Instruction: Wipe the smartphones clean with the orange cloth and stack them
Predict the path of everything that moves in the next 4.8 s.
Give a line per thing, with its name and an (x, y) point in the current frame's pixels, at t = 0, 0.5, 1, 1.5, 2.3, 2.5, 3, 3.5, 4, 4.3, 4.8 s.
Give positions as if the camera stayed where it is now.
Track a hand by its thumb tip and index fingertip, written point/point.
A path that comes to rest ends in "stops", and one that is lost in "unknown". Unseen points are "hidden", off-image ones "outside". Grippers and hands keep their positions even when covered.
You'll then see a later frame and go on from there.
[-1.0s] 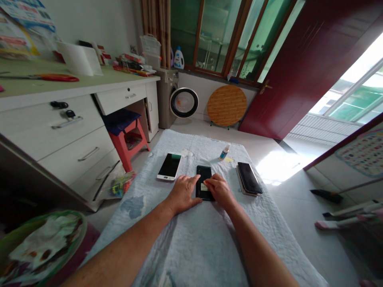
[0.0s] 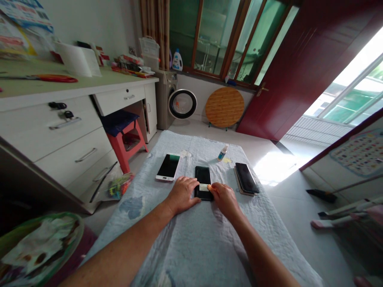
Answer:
orange cloth: (209, 188) (211, 196) (211, 174) (213, 187) (211, 193) (203, 187) (206, 184) (204, 193) (199, 196) (207, 196) (197, 197)
left hand: (200, 201)/(200, 186) (200, 200)/(201, 185) (201, 202)/(201, 185) (200, 201)/(201, 186) (200, 201)/(201, 185) (201, 201)/(200, 185) (200, 201)/(200, 185) (201, 201)/(200, 185) (203, 200)/(200, 185) (199, 202)/(200, 186) (204, 209)/(200, 186)
right hand: (211, 186)/(210, 191) (212, 195)/(211, 199) (214, 175)/(211, 176) (214, 183)/(211, 185) (212, 187)/(210, 191) (205, 187)/(203, 192) (206, 184)/(204, 189) (204, 193)/(201, 196) (201, 197)/(197, 197) (210, 198)/(207, 197) (199, 198)/(199, 200)

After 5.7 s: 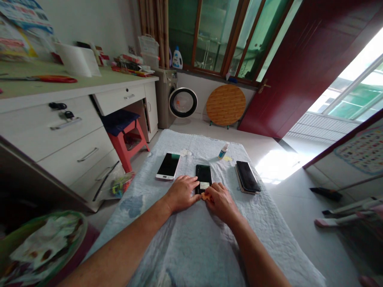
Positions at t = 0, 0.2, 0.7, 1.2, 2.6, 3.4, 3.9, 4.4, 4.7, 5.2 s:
orange cloth: (205, 196) (210, 196) (207, 191) (205, 185) (197, 196) (210, 196) (215, 194) (212, 189) (210, 181) (207, 165)
left hand: (202, 197)/(201, 185) (200, 199)/(201, 185) (199, 199)/(201, 184) (200, 200)/(200, 183) (195, 189)/(201, 184) (196, 195)/(201, 184) (199, 200)/(201, 184) stops
right hand: (207, 197)/(206, 198) (214, 198)/(210, 197) (208, 191)/(204, 194) (206, 186)/(203, 188) (196, 195)/(197, 197) (214, 197)/(211, 197) (219, 197)/(215, 196) (213, 189)/(211, 192) (211, 180)/(210, 183) (210, 164)/(207, 166)

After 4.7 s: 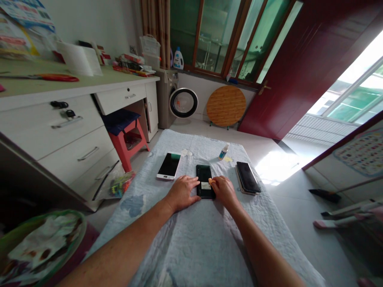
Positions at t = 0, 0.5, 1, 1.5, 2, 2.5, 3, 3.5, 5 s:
orange cloth: (211, 181) (207, 165) (202, 178) (198, 194) (207, 183) (222, 179) (224, 178) (227, 180) (231, 186)
left hand: (199, 199)/(201, 184) (200, 200)/(201, 184) (200, 199)/(200, 176) (200, 198)/(200, 178) (200, 199)/(200, 178) (201, 196)/(202, 182) (200, 183)/(199, 177) (197, 182)/(198, 176) (195, 175)/(201, 173)
right hand: (212, 180)/(210, 183) (210, 165)/(207, 167) (205, 178)/(199, 179) (197, 194)/(195, 197) (210, 182)/(204, 183) (225, 181)/(219, 177) (226, 177)/(224, 179) (223, 177)/(224, 175) (210, 184)/(204, 174)

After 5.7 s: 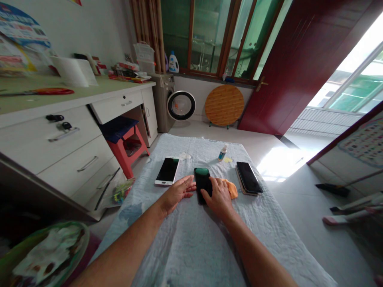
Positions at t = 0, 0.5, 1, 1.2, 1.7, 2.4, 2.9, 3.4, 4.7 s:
black smartphone: (203, 184) (203, 183) (213, 172) (241, 166) (248, 173) (247, 173) (250, 176) stops
orange cloth: (231, 189) (231, 189) (231, 189) (231, 189) (231, 189) (231, 189) (222, 184) stops
white smartphone: (168, 171) (168, 171) (168, 171) (168, 171) (168, 171) (168, 171) (169, 170) (169, 170) (196, 186)
left hand: (192, 177)/(196, 177) (197, 180)/(196, 177) (200, 187)/(199, 186) (201, 190)/(200, 189) (201, 191)/(200, 189) (198, 189)/(200, 189) (176, 174)/(163, 161) (173, 178)/(161, 165) (201, 199)/(195, 180)
right hand: (204, 189)/(208, 179) (199, 193)/(206, 179) (214, 185)/(219, 168) (238, 174)/(246, 162) (245, 178)/(254, 168) (243, 175)/(255, 166) (222, 180)/(220, 173) (221, 181)/(218, 175) (226, 188)/(218, 185)

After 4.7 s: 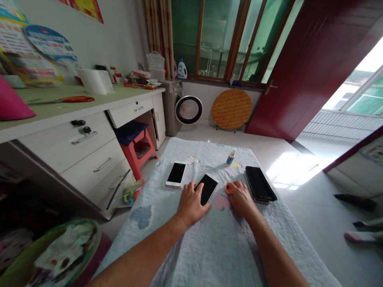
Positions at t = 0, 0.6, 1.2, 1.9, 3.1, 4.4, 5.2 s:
orange cloth: (230, 190) (226, 185) (222, 190) (221, 194) (215, 204) (218, 208) (218, 187)
white smartphone: (204, 191) (212, 195) stops
left hand: (209, 204)/(203, 184) (213, 217)/(214, 192) (215, 216)/(213, 192) (212, 215)/(212, 191) stops
right hand: (234, 194)/(227, 190) (226, 185)/(222, 184) (220, 190)/(220, 186) (218, 196)/(217, 192) (217, 204)/(211, 207) (222, 209)/(217, 213) (220, 187)/(214, 189)

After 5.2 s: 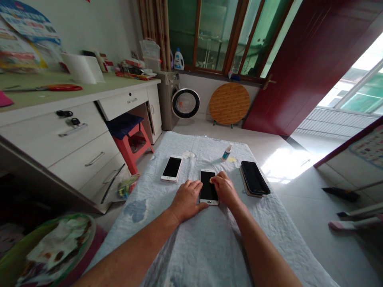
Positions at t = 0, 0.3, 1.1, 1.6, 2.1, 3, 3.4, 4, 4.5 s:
orange cloth: (214, 181) (215, 200) (214, 174) (206, 169) (212, 169) (203, 177) (203, 171) (203, 198) (205, 187)
right hand: (215, 182)/(209, 183) (219, 202)/(213, 205) (216, 174)/(212, 177) (207, 169)/(204, 172) (214, 169)/(210, 171) (203, 175)/(199, 178) (204, 170)/(199, 172) (205, 197)/(200, 202) (206, 185)/(202, 189)

